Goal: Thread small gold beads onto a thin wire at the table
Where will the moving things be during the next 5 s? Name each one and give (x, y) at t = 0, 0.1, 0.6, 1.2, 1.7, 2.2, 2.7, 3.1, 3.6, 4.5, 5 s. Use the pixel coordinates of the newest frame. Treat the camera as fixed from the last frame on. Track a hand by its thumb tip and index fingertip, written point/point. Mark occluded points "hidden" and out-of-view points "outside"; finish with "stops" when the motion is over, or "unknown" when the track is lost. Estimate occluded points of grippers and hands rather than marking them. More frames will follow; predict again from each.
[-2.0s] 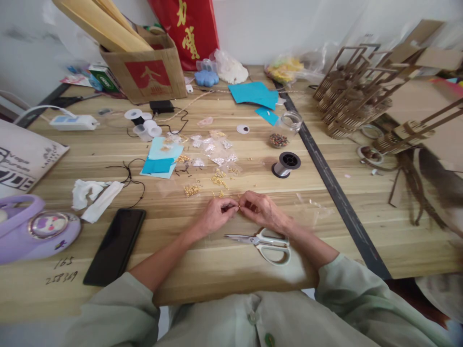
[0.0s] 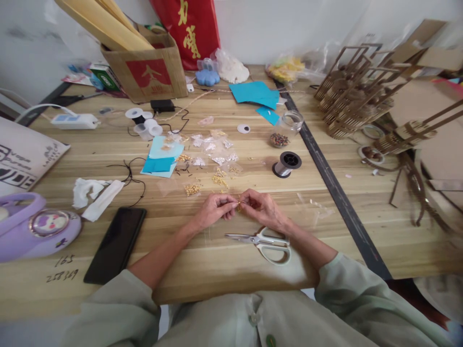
left hand: (240, 205)/(238, 208) (240, 205)/(238, 208) (239, 206)/(237, 206) (234, 199)/(229, 200) (234, 206)/(231, 208) (230, 214)/(225, 218) (229, 218)/(223, 222) (226, 202)/(230, 211) (233, 199)/(239, 201) (243, 198)/(240, 210) (243, 198)/(241, 210)
right hand: (241, 206)/(241, 206) (241, 206)/(242, 206) (241, 207)/(241, 207) (252, 206)/(252, 208) (261, 208)/(259, 209) (261, 215)/(262, 216) (262, 215)/(261, 215) (263, 213)/(260, 214) (265, 214)/(263, 215) (253, 200)/(248, 200) (255, 192)/(251, 194)

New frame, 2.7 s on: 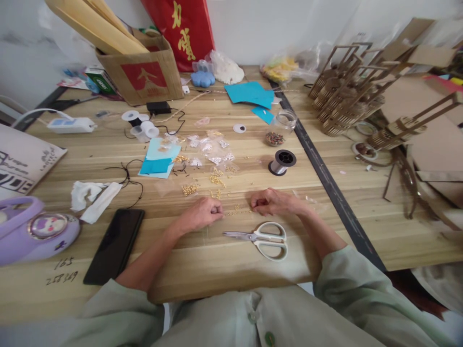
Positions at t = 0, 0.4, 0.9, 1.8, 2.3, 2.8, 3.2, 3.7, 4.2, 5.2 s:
left hand: (226, 216)/(221, 220) (222, 200)/(226, 209) (229, 197)/(236, 200) (239, 196)/(237, 208) (239, 196)/(237, 208) (237, 204)/(238, 203) (227, 216)/(227, 218) (226, 211)/(226, 215) (225, 208)/(226, 213) (224, 206)/(226, 208)
right hand: (258, 212)/(257, 213) (259, 211)/(257, 212) (261, 211)/(259, 213) (249, 198)/(244, 198) (250, 189)/(246, 192) (264, 176)/(264, 180) (244, 203)/(243, 203) (232, 212)/(231, 213) (233, 211)/(233, 212) (233, 209)/(230, 210)

